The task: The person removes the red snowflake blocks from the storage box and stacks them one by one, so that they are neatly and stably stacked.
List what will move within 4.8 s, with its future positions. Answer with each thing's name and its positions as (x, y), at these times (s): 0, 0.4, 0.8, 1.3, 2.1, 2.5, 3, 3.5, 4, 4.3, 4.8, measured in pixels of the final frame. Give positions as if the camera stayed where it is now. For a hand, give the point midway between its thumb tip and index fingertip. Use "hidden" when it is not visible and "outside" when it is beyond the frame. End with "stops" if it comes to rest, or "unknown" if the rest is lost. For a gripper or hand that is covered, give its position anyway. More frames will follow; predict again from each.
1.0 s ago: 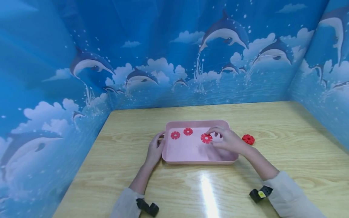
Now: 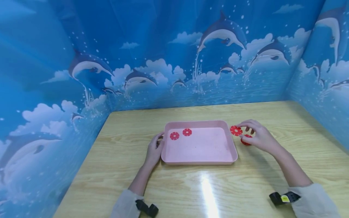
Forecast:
red snowflake block: (236, 130) (245, 131) (249, 133) (248, 136) stops
right hand: (238, 132) (247, 132) (251, 134) (251, 137) (251, 138) (251, 138) (251, 138) (251, 138) (236, 133) (217, 131) (189, 133)

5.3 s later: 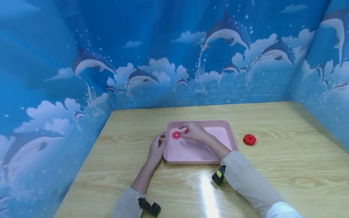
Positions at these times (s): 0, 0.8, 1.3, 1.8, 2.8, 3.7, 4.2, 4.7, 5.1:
red snowflake block: (176, 135) (176, 135) (177, 136) (182, 136) (204, 135) (235, 132) (248, 132) (252, 135) (251, 138)
right hand: (179, 133) (178, 136) (178, 136) (183, 136) (205, 136) (238, 134) (250, 133) (254, 135) (254, 137)

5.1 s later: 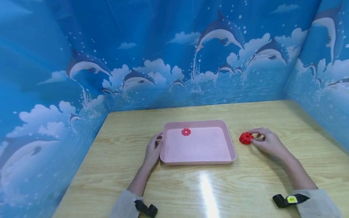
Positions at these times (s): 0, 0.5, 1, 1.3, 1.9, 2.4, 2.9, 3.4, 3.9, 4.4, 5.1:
right hand: (250, 136) (250, 137) (250, 137) (250, 136) (235, 131) (209, 127) (190, 130) (186, 133) stops

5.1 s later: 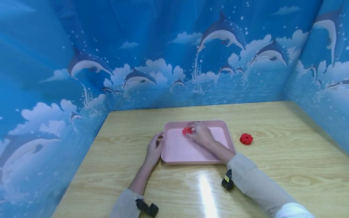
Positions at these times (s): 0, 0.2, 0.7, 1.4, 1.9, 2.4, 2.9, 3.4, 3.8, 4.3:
red snowflake block: (187, 131) (188, 131) (198, 131) (216, 131) (229, 130) (242, 130) (247, 133) (248, 136) stops
right hand: (186, 132) (187, 132) (199, 132) (218, 132) (231, 131) (243, 131) (249, 134) (250, 136) stops

